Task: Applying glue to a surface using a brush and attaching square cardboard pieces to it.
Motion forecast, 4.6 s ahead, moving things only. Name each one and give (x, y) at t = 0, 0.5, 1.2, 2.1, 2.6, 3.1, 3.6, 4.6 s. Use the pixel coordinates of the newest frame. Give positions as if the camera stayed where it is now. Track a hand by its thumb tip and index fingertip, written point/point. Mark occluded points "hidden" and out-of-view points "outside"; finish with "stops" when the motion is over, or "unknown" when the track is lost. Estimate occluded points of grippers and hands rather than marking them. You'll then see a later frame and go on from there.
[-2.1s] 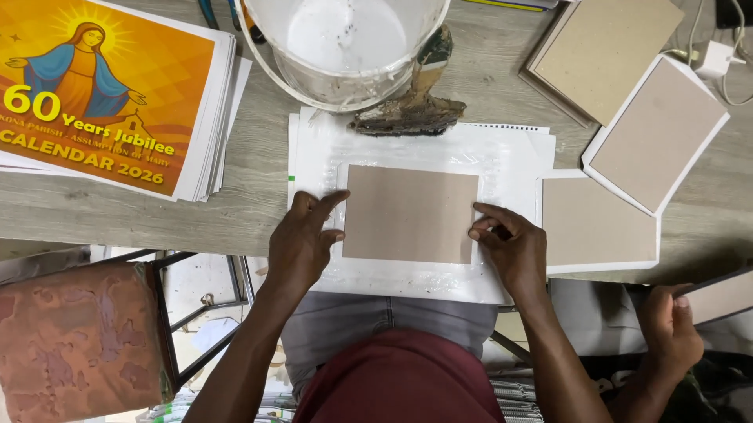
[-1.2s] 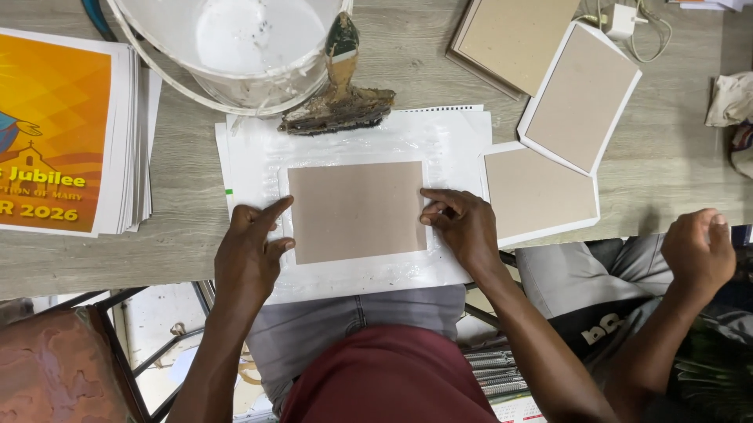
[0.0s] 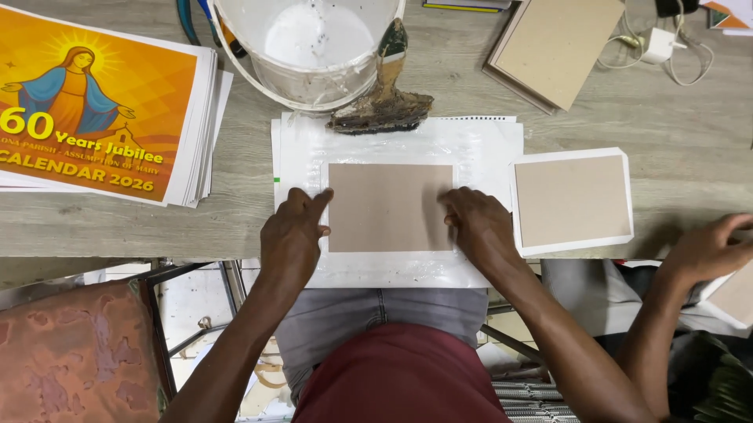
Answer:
left hand: (326, 228)/(332, 199) (401, 233)/(406, 206) (370, 262)/(375, 242) (370, 262)/(375, 247) (343, 231)/(348, 212) (320, 179)/(323, 159) (321, 172)/(326, 162) (283, 181)/(310, 169)
right hand: (450, 216)/(445, 206) (423, 202)/(418, 188) (382, 263)/(383, 246) (385, 261)/(385, 248) (386, 252)/(385, 241) (383, 246)/(382, 236) (384, 246)/(381, 235) (392, 273)/(386, 248)

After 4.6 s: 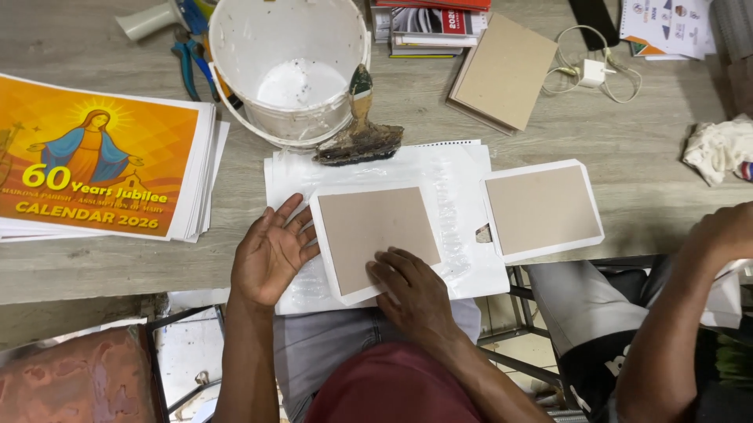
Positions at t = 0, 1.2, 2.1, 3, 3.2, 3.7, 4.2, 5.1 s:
wide glue brush: (360, 133) (360, 133) (298, 55) (405, 179) (363, 203) (351, 168) (427, 233) (360, 294)
pinkish-grey cardboard piece: (378, 239) (532, 190) stops
left hand: (274, 208)/(299, 197) (273, 237)/(276, 227) (267, 235)/(272, 227) (302, 244)/(275, 220) (309, 253)/(279, 224) (311, 254)/(279, 227) (312, 253)/(280, 227) (293, 242)/(305, 234)
right hand: (380, 286)/(372, 262) (380, 148)/(391, 115) (286, 52)/(295, 41) (391, 180)/(396, 152) (354, 212)/(355, 185) (341, 180)/(348, 161) (407, 221)/(431, 228) (343, 296)/(334, 289)

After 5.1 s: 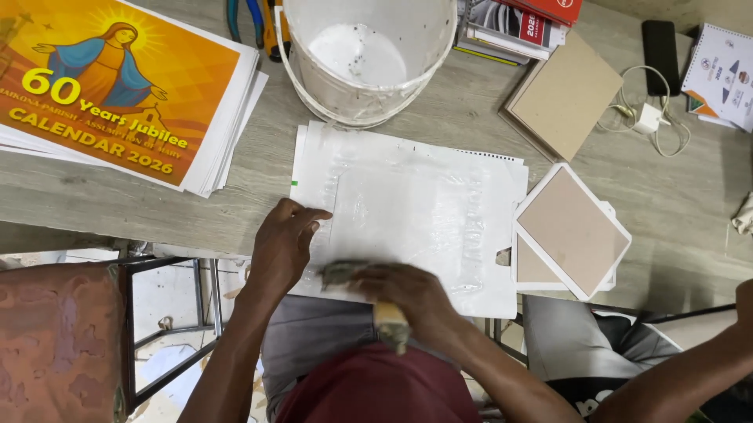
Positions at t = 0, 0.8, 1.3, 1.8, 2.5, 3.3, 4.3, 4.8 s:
wide glue brush: (376, 291) (379, 148) (500, 221) (411, 317) (409, 132) (409, 124) stops
tan cardboard piece: (566, 95) (566, 95) (566, 95) (566, 95) (566, 95) (574, 80) (484, 265) (444, 264)
left hand: (314, 220)/(328, 213) (334, 238)/(307, 201) (337, 222)/(314, 207) (333, 218)/(309, 211) (298, 199)/(288, 195) (298, 203)/(297, 198) (346, 233)/(381, 244) (373, 249)/(366, 213)
right hand: (363, 292)/(353, 283) (366, 157)/(387, 150) (489, 214)/(506, 218) (415, 317)/(403, 304) (405, 135)/(423, 134) (535, 123)/(550, 108) (594, 245)/(579, 243) (523, 291)/(529, 250)

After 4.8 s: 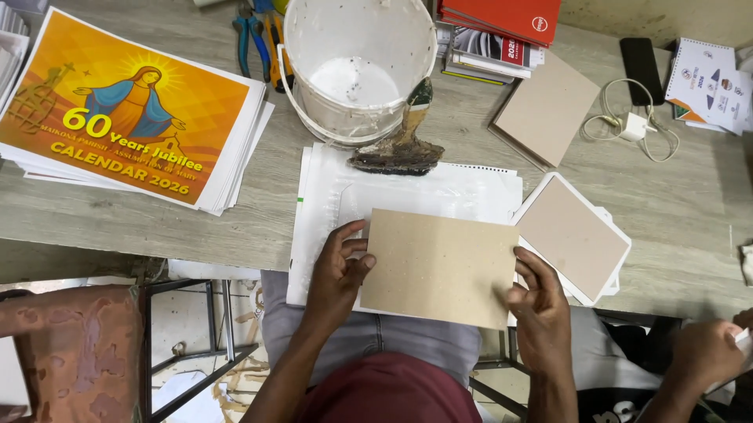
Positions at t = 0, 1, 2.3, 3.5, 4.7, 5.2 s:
tan cardboard piece: (439, 268) (403, 235) stops
left hand: (372, 257)/(365, 225) (336, 243)/(346, 216) (338, 242)/(345, 215) (337, 241)/(345, 214) (387, 254)/(395, 226) (383, 263)/(395, 247)
right hand: (515, 291)/(522, 255) (456, 248)/(467, 230) (457, 252)/(459, 233) (458, 252)/(458, 233) (396, 265)/(404, 236) (396, 283)/(396, 275)

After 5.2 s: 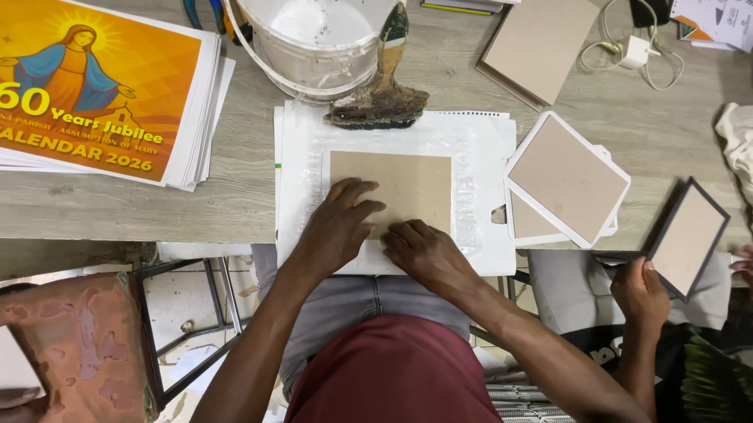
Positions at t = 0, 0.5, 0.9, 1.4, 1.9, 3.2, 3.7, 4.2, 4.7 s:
tan cardboard piece: (391, 194) (389, 195) (389, 196) (392, 198) (586, 170) (379, 231) (363, 246) (397, 227) (577, 162)
left hand: (373, 226)/(384, 209) (376, 251)/(385, 226) (374, 242)/(387, 218) (382, 280)/(386, 261) (387, 266)/(388, 259) (335, 261)/(315, 226) (313, 274)/(275, 207) (329, 262)/(295, 200) (326, 239)/(314, 198)
right hand: (388, 246)/(387, 237) (394, 243)/(390, 241) (382, 243)/(379, 238) (387, 240)/(382, 239) (638, 212)/(621, 220) (451, 243)/(461, 212) (433, 258)/(441, 198) (467, 236)/(485, 182) (616, 179)/(661, 150)

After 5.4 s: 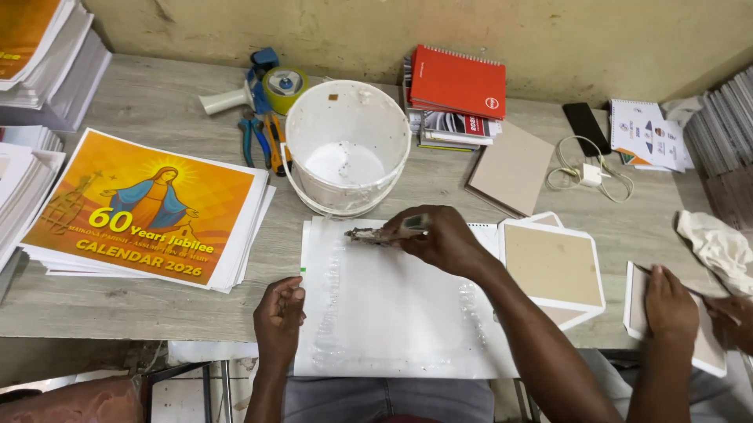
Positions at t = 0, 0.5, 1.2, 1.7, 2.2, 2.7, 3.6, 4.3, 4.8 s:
wide glue brush: (386, 233) (341, 143) (346, 144) (447, 141) (387, 271) (384, 245) (392, 374) (365, 355) (359, 261)
left hand: (299, 290)/(301, 280) (295, 288)/(304, 280) (301, 290)/(308, 284) (306, 289)/(309, 280) (338, 313)/(314, 282) (339, 311)/(311, 284) (341, 315)/(327, 288) (320, 299)/(332, 284) (341, 331)/(302, 276)
right hand: (398, 240)/(384, 229) (338, 146)/(341, 143) (345, 150)/(359, 138) (485, 159)/(478, 137) (378, 276)/(382, 254) (369, 246)/(392, 254) (391, 378)/(382, 362) (354, 362)/(344, 350) (342, 264)/(370, 257)

